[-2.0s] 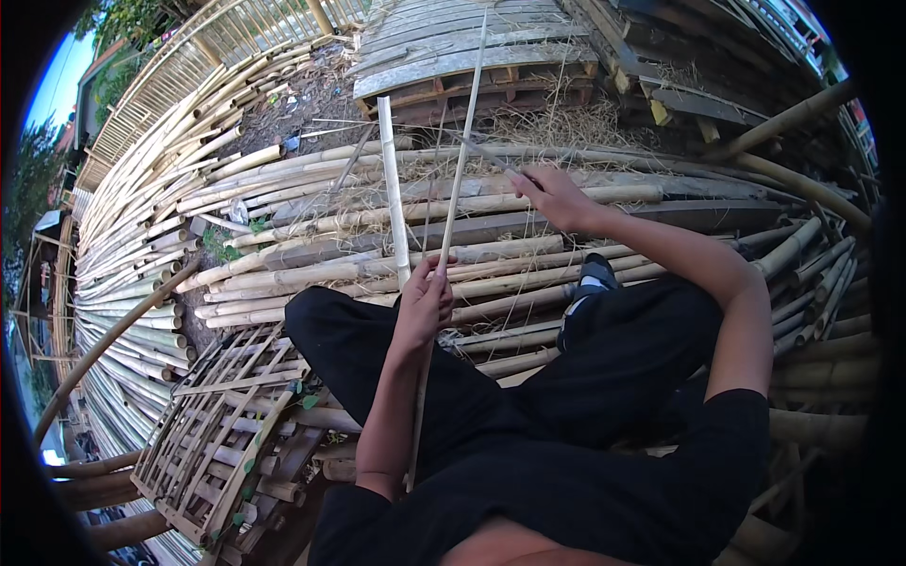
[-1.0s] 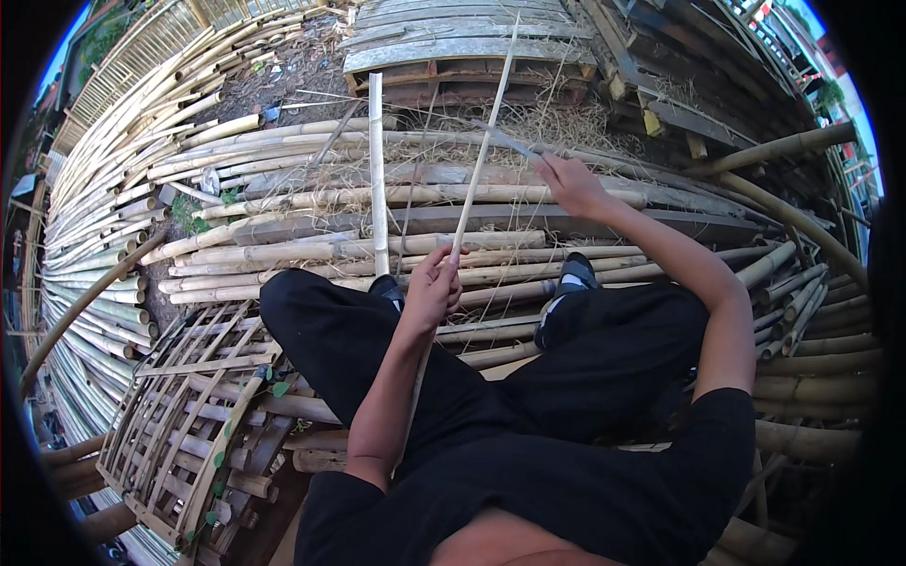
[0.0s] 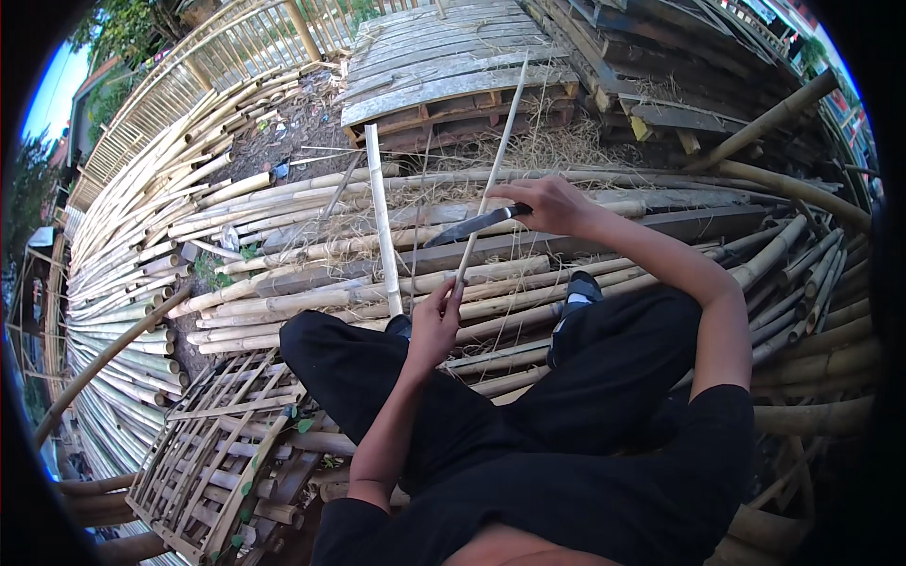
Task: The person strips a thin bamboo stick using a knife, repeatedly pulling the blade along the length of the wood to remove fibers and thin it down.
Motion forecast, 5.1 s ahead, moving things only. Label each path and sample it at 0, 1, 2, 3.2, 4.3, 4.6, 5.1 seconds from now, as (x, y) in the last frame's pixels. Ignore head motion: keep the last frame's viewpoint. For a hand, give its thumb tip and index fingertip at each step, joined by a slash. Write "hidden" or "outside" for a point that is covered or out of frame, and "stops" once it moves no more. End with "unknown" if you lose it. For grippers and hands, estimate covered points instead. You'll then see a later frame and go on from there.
thin bamboo stick: (466, 260) (545, 73) (486, 139) (439, 192) (452, 153) (470, 150) (463, 192)
black-handled knife: (484, 221) (571, 93) (527, 122) (446, 267) (500, 102) (491, 112) (463, 188)
left hand: (458, 291)/(461, 285) (424, 278)/(430, 263) (420, 277)/(417, 277) (448, 301)/(439, 293) (445, 324)/(436, 331) (441, 338)/(436, 344) (458, 249)/(471, 256)
right hand: (513, 212)/(497, 196) (533, 109)/(538, 105) (487, 128)/(486, 138) (464, 270)/(477, 256) (483, 110)/(494, 138) (467, 137)/(484, 153) (476, 210)/(486, 205)

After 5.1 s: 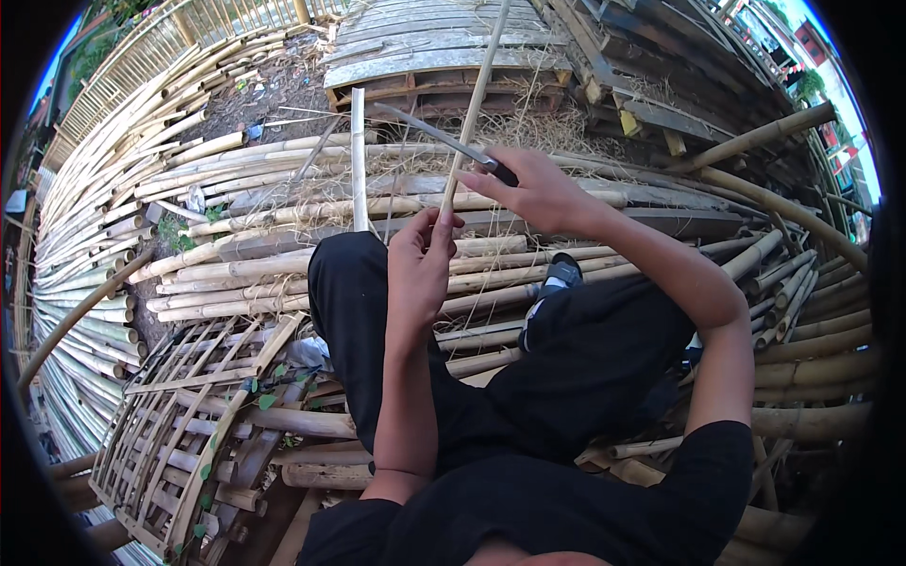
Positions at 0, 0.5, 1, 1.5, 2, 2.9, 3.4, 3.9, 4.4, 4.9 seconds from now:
thin bamboo stick: (462, 153) (444, 183) (424, 188) (461, 221) (454, 208) (453, 212) (456, 218) (471, 240) (461, 242) (449, 230)
black-handled knife: (462, 149) (447, 215) (581, 71) (499, 131) (460, 227) (458, 236) (532, 161) (525, 124) (523, 136) (459, 247)
left hand: (450, 212)/(462, 222) (431, 231)/(441, 247) (412, 250)/(420, 265) (448, 234)/(464, 244) (447, 232)/(454, 241) (448, 246)/(454, 259) (455, 244)/(466, 250) (464, 269)/(480, 280) (451, 260)/(466, 277) (440, 251)/(452, 262)
right hand: (475, 172)/(483, 170) (469, 227)/(483, 217) (587, 88)/(584, 116) (482, 156)/(492, 170) (478, 234)/(491, 227) (476, 238)/(495, 238) (526, 166)/(536, 185) (507, 138)/(501, 150) (522, 141)/(518, 156) (474, 256)/(483, 245)

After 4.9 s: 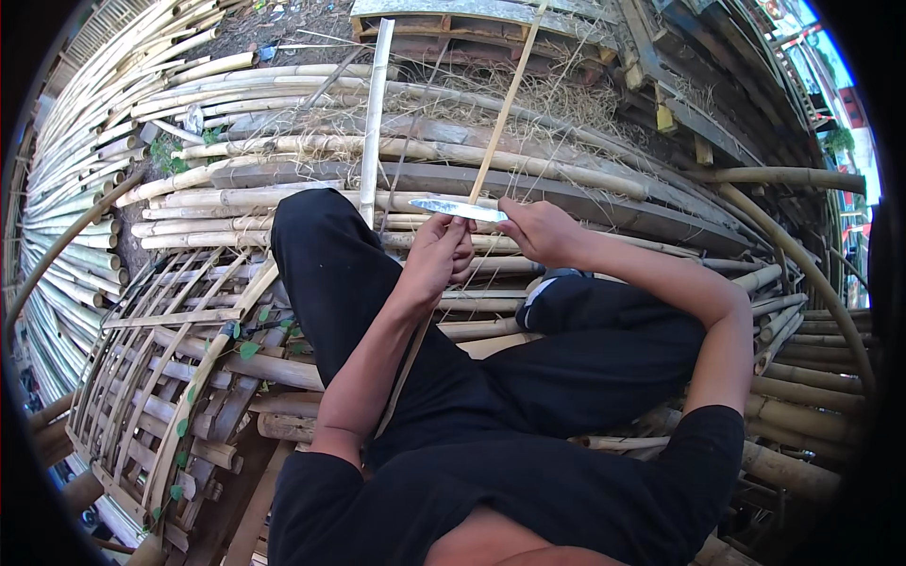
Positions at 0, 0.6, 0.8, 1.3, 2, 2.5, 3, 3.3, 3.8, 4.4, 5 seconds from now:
thin bamboo stick: (476, 195) (504, 207) (495, 208) (510, 217) (486, 236) (488, 243) (456, 238) (459, 242) (440, 252) (477, 246) (467, 242)
black-handled knife: (481, 214) (582, 96) (529, 133) (634, 100) (551, 151) (583, 127) (494, 179) (498, 184) (645, 81) (529, 128) (485, 193)
left hand: (462, 216)/(473, 230) (486, 228)/(493, 249) (476, 231)/(483, 251) (488, 248)/(496, 267) (504, 242)/(503, 237) (493, 241)/(509, 244) (471, 217)/(478, 228) (473, 220)/(470, 234) (451, 231)/(449, 243) (503, 213)/(516, 219) (480, 214)/(480, 220)
right hand: (497, 227)/(507, 216) (585, 109)/(585, 126) (548, 147)/(555, 152) (639, 93)/(618, 120) (525, 154)/(525, 169) (553, 129)/(555, 145) (516, 192)/(527, 200) (518, 197)/(531, 200) (647, 98)/(646, 109) (514, 146)/(520, 163) (507, 197)/(520, 195)

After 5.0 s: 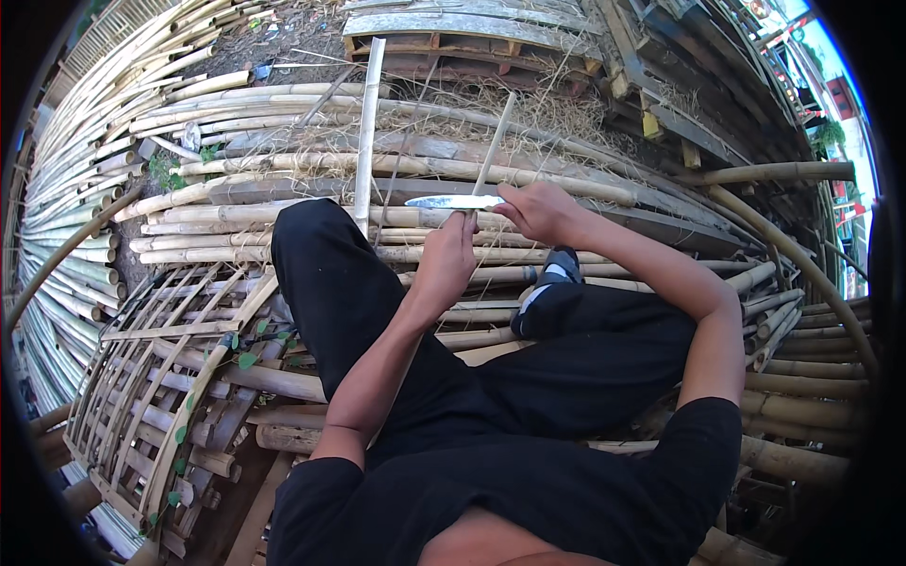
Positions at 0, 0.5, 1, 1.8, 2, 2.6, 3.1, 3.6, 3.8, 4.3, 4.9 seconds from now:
thin bamboo stick: (459, 249) (450, 247) (447, 251) (445, 253) (450, 246) (443, 248) (443, 245) (440, 257) (427, 257) (450, 265) (458, 265)
black-handled knife: (476, 202) (499, 166) (573, 104) (537, 116) (588, 96) (496, 163) (566, 95) (510, 146) (619, 80) (562, 106) (564, 107)
left hand: (471, 222)/(471, 228) (467, 216)/(472, 213) (465, 225)/(474, 225) (461, 218)/(466, 234) (461, 213)/(469, 232) (457, 206)/(461, 226) (457, 214)/(474, 221) (461, 219)/(474, 215) (444, 226)/(458, 228) (471, 235)/(487, 230) (478, 234)/(497, 231)
right hand: (497, 205)/(509, 203) (520, 181)/(532, 188) (577, 122)/(583, 131) (549, 129)/(557, 136) (597, 115)/(599, 133) (511, 172)/(527, 168) (582, 112)/(579, 126) (525, 153)/(538, 155) (623, 92)/(625, 107) (543, 116)/(539, 137) (538, 120)/(546, 129)

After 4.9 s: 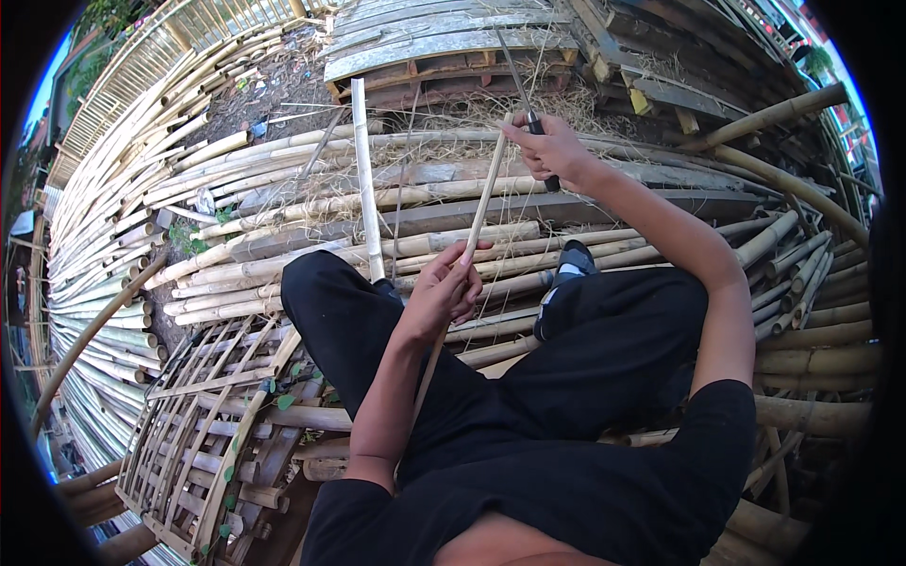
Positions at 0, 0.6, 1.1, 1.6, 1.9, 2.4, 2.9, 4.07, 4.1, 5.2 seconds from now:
thin bamboo stick: (457, 286) (448, 293) (443, 292) (440, 290) (439, 291) (435, 288) (435, 294) (408, 323) stops
black-handled knife: (528, 109) (510, 149) (463, 210) (461, 224) (496, 157) (463, 218) (544, 85) (569, 93) (554, 97) (450, 160)
left hand: (469, 253)/(490, 246) (467, 242)/(484, 235) (455, 236)/(466, 238) (451, 244)/(454, 247) (453, 250)/(453, 257) (447, 244)/(450, 255) (447, 249)/(454, 266) (410, 275)/(424, 293) (413, 269)/(427, 287) (413, 262)/(426, 282)
right hand: (505, 129)/(516, 135) (491, 159)/(497, 172) (485, 221)/(498, 214) (478, 234)/(494, 229) (511, 167)/(522, 174) (485, 228)/(495, 221) (550, 101)/(558, 121) (583, 105)/(587, 125) (573, 113)/(578, 132) (477, 179)/(509, 184)

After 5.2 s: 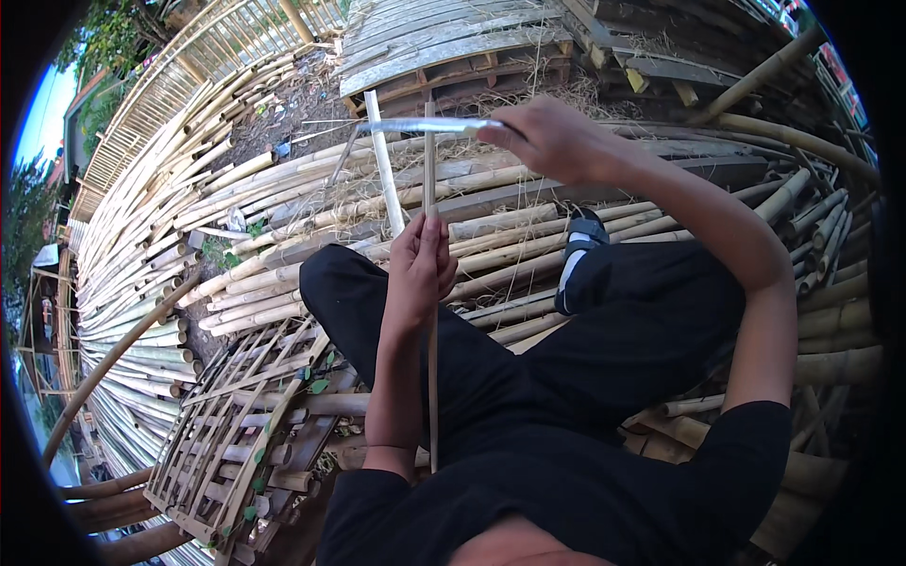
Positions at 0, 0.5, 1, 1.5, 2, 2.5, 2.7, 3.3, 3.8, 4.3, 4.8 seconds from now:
thin bamboo stick: (430, 277) (405, 265) (472, 216) (461, 233) (452, 239) (523, 222) (496, 213) (468, 211) (436, 202) (444, 200) (455, 205)
black-handled knife: (456, 126) (535, 45) (519, 96) (477, 115) (469, 100) (581, 81) (581, 88) (503, 87) (442, 114) (467, 113) (480, 121)
left hand: (432, 215)/(446, 234) (403, 208)/(415, 223) (478, 169)/(488, 186) (459, 189)/(476, 206) (455, 198)/(469, 209) (520, 223)/(523, 221) (505, 191)/(507, 191) (480, 175)/(488, 176) (436, 163)/(453, 159) (446, 165)/(461, 167) (460, 166)/(473, 171)
right hand: (478, 135)/(510, 144) (554, 59)/(567, 76) (508, 112)/(523, 134) (459, 133)/(467, 150) (454, 118)/(466, 128) (564, 81)/(570, 96) (562, 92)/(562, 104) (485, 101)/(493, 113) (463, 125)/(476, 126) (484, 116)/(499, 123) (501, 129)/(517, 134)

